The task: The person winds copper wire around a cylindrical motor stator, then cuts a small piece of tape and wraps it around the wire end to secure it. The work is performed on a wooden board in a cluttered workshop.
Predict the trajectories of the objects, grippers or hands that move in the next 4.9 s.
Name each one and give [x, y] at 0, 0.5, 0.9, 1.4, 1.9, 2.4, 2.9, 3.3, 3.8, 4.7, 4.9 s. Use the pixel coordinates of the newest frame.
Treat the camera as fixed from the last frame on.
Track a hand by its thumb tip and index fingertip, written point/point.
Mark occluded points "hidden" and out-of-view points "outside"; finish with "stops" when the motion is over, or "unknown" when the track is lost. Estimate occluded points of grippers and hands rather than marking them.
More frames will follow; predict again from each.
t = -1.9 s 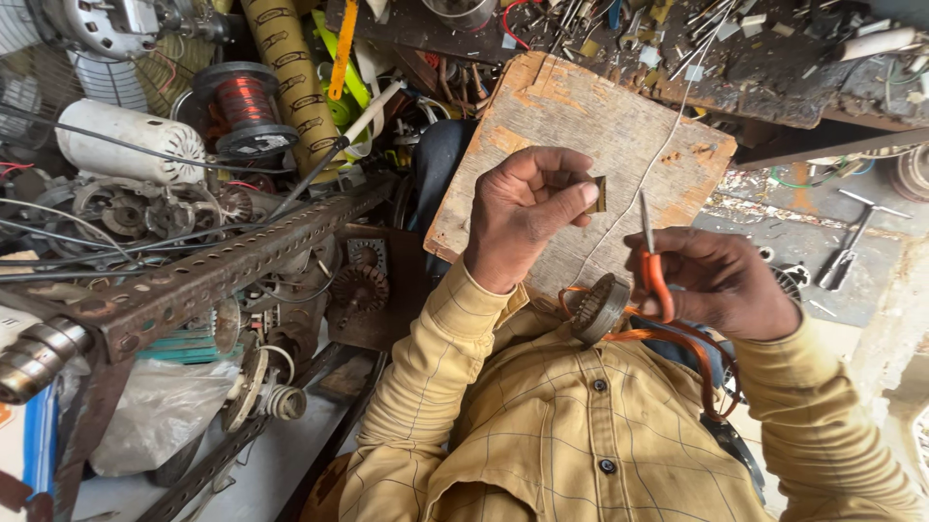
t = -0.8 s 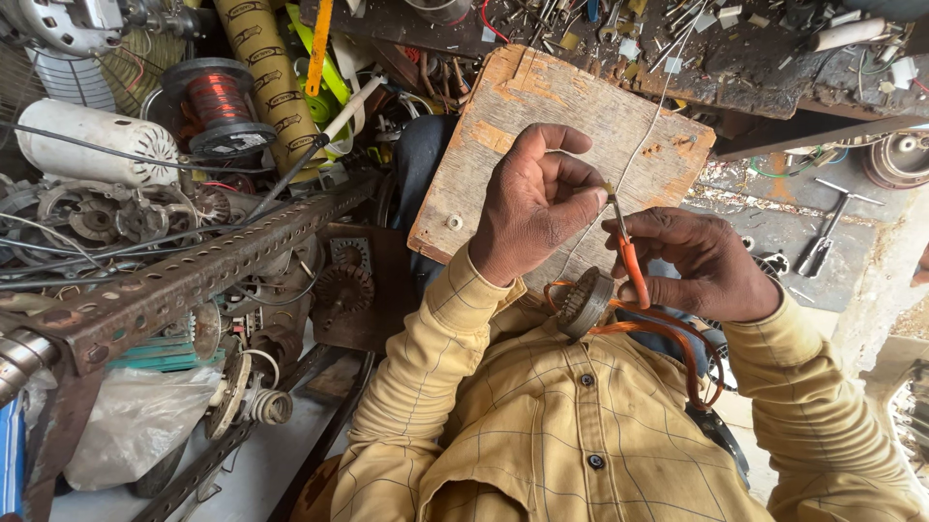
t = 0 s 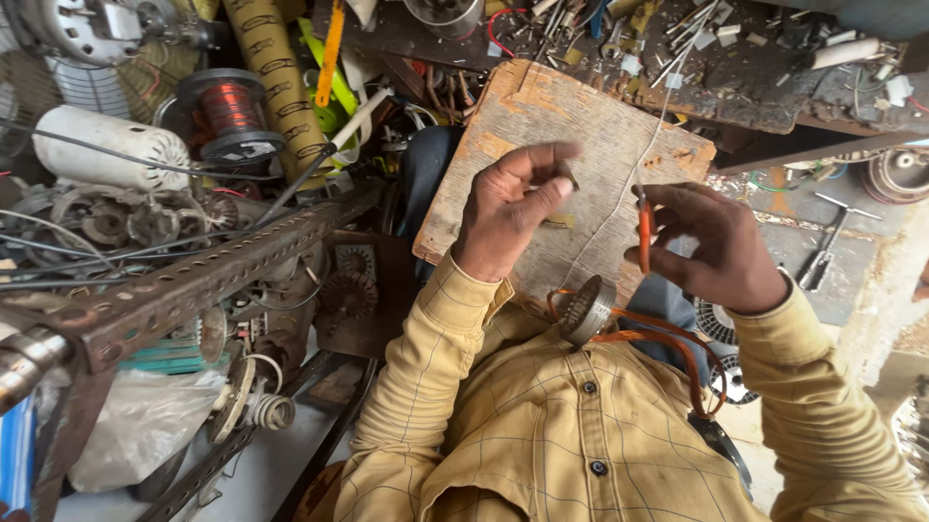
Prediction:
orange-handled scissors: [644, 220] [648, 233] [629, 196] stops
cylindrical motor stator: [586, 309] [586, 309] [586, 309] [586, 309] [586, 309] [586, 309] [615, 322] [603, 305] [571, 300] [619, 299] [619, 299]
copper wire coil: [671, 336] [671, 336] [671, 336] [671, 336] [671, 336] [671, 336] [671, 336] [577, 300] hidden hidden [675, 367]
small olive insulation paper strip: [568, 177] [602, 206] [624, 219] [640, 234] [628, 234] [634, 309] [617, 300] hidden hidden [622, 300] [604, 288]
left hand: [570, 188]/[573, 156] [584, 205]/[584, 191] [618, 235]/[625, 212] [625, 242]/[632, 220] [612, 239]/[617, 224] [621, 310]/[628, 297] [610, 303]/[612, 288] [565, 271]/[564, 260] [556, 268]/[557, 256] [605, 289]/[615, 278] [597, 282]/[602, 273]
right hand: [641, 253]/[644, 193] [622, 231]/[615, 207] [639, 235]/[633, 209] [642, 249]/[645, 226] [660, 226]/[674, 203] [644, 232]/[647, 218] [620, 313]/[629, 281] [587, 300]/[600, 294] [567, 289]/[585, 285] [642, 221]/[639, 204] [642, 285]/[645, 272]

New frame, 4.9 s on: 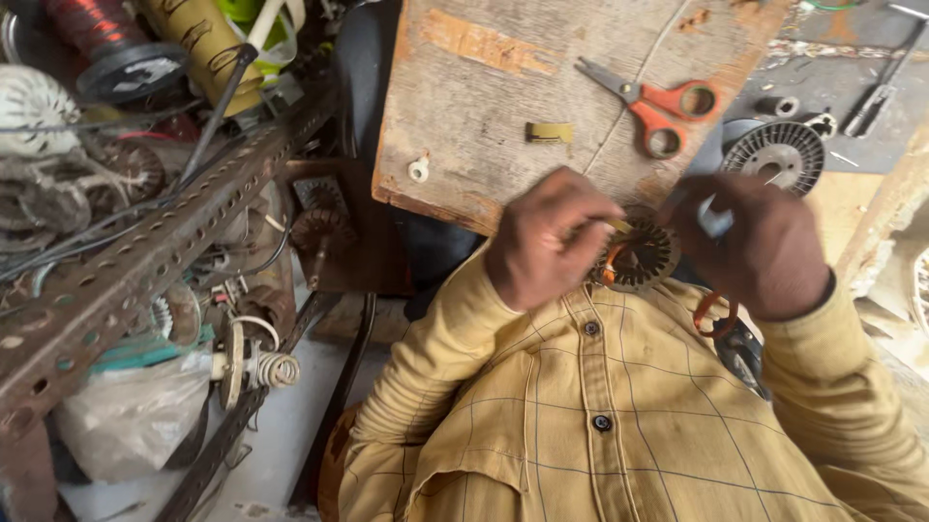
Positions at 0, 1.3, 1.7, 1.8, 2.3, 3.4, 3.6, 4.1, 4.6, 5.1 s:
orange-handled scissors: [647, 100] [648, 96] [655, 115] [673, 149] [667, 267] [669, 258] [697, 239] [683, 256] [690, 176] [668, 130]
cylindrical motor stator: [634, 248] [641, 239] [638, 227] [630, 226] hidden hidden hidden hidden hidden hidden
copper wire coil: [708, 310] [702, 271] [699, 266] [695, 265] [639, 240] [647, 242] [649, 242] [641, 242] [681, 268] [689, 285]
small olive insulation paper strip: [618, 225] [646, 216] [635, 213] [632, 211] [627, 198] [641, 213] [624, 201] [631, 206] [643, 207] [656, 214]
left hand: [609, 217]/[616, 206] [647, 228]/[654, 202] [628, 219]/[620, 188] [626, 215]/[613, 184] [622, 204]/[606, 168] [632, 216]/[611, 153] [617, 206]/[624, 172] [620, 205]/[626, 185] [619, 211]/[625, 193] [643, 227]/[638, 213]
right hand: [669, 210]/[672, 193] [682, 136]/[661, 104] [664, 147]/[670, 96] [693, 188]/[684, 114] [695, 319]/[663, 246] [682, 293]/[661, 238] [706, 291]/[691, 215] [698, 308]/[678, 236] [689, 212]/[701, 162] [677, 226]/[654, 196]

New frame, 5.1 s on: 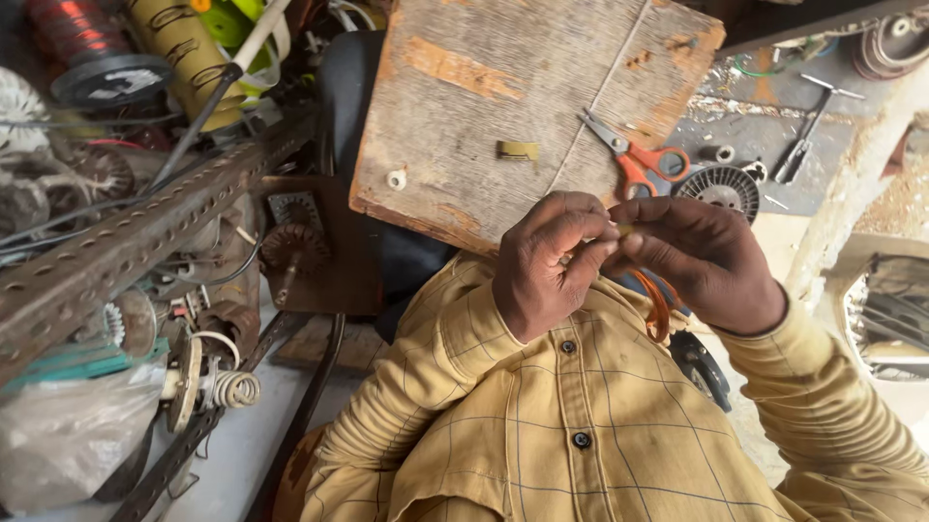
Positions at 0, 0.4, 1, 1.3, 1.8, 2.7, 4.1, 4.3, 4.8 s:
copper wire coil: [653, 297] [655, 300] [653, 295] [656, 299] [666, 319] [644, 280] [623, 228] [615, 227] [601, 227]
small olive insulation paper strip: [623, 231] [632, 231] [629, 240] [629, 242] [618, 251] hidden hidden hidden hidden
left hand: [611, 242]/[606, 229] [613, 245]/[621, 220] [615, 246]/[612, 225] [615, 249]/[613, 229] [606, 252]/[602, 231] [610, 214]/[617, 182] [520, 255]/[526, 228] [520, 258]/[524, 232] [519, 274]/[526, 262]
right hand: [642, 242]/[621, 216] [643, 250]/[635, 217] [631, 255]/[632, 231] [625, 251]/[641, 233] [625, 257]/[635, 238] [627, 246]/[629, 233] [618, 262]/[628, 238] [611, 263]/[607, 231] [609, 267]/[598, 230]

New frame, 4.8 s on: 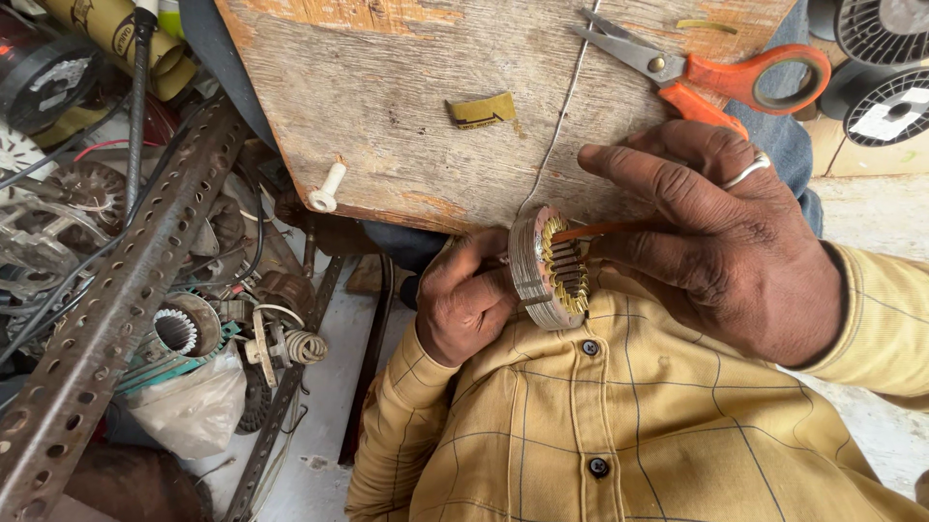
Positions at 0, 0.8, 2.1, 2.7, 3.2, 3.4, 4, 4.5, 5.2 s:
copper wire coil: [607, 229] [588, 230] [578, 234] [581, 235] [572, 232] [573, 234] [581, 236] [568, 247] [580, 243]
right hand: [624, 286]/[597, 244] [617, 289]/[589, 244] [601, 280]/[584, 256] [598, 281]/[591, 259] [594, 280]/[589, 256] [597, 292]/[601, 263] [644, 278]/[593, 247] [619, 294]/[579, 258] [627, 290]/[581, 257]

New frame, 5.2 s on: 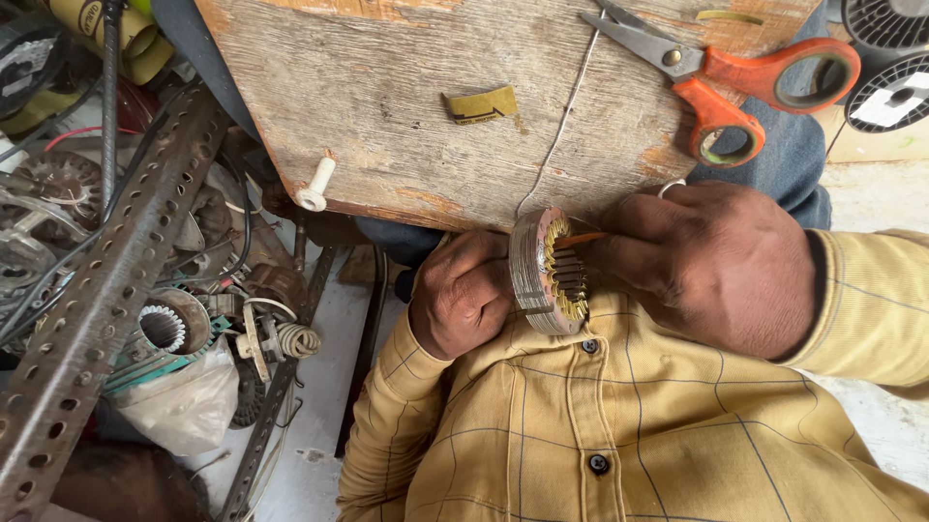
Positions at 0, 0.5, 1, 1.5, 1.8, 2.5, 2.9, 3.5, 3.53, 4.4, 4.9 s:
cylindrical motor stator: [549, 271] [552, 270] [544, 265] [541, 266] [537, 256] [537, 277] [544, 249] [545, 261] [544, 261] [550, 263] [557, 262]
copper wire coil: [582, 239] [583, 248] [577, 246] hidden hidden hidden [592, 279] [591, 271] [590, 270] [673, 356] [679, 346]
left hand: [511, 278]/[523, 270] [515, 278]/[522, 266] [512, 279]/[513, 266] [497, 262]/[498, 242] [478, 256]/[490, 238] [503, 260]/[502, 231] [506, 245]/[486, 247] [515, 246]/[508, 231] [513, 246]/[510, 231] [505, 268]/[489, 238] [509, 277]/[495, 254]
right hand: [630, 288]/[584, 254] [650, 294]/[586, 258] [648, 287]/[580, 258] [601, 273]/[571, 232] [574, 284]/[572, 257] [593, 288]/[578, 236] [583, 247]/[587, 225] [585, 253]/[572, 210] [588, 254]/[570, 209] [598, 248]/[584, 218] [594, 258]/[585, 236]

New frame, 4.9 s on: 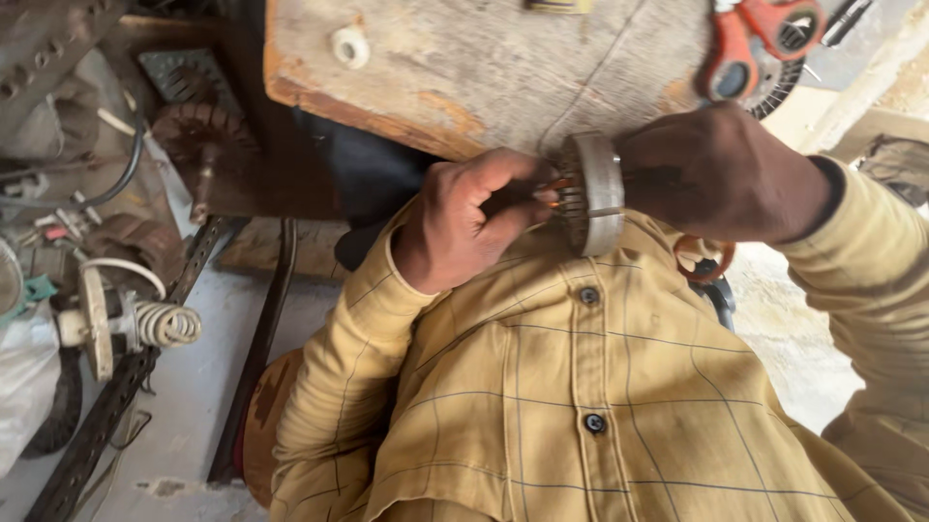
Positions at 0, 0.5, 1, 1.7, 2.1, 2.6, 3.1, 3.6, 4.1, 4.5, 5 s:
cylindrical motor stator: [591, 193] [590, 190] [606, 189] [586, 192] [588, 185] [592, 182] [566, 186] [573, 187] [564, 174] [576, 170] [579, 161]
copper wire coil: [703, 261] [706, 262] [691, 269] [662, 282] [664, 280] [682, 269] [686, 268] [709, 269] [728, 270] [731, 277] [737, 283]
left hand: [545, 203]/[541, 174] [538, 207]/[517, 199] [548, 219]/[532, 208] [528, 203]/[519, 191] [533, 186]/[529, 175] [432, 201]/[424, 191] [520, 226]/[519, 204] [520, 219]/[518, 208] [503, 184]/[515, 179] [551, 170]/[552, 144] [538, 166]/[547, 145]

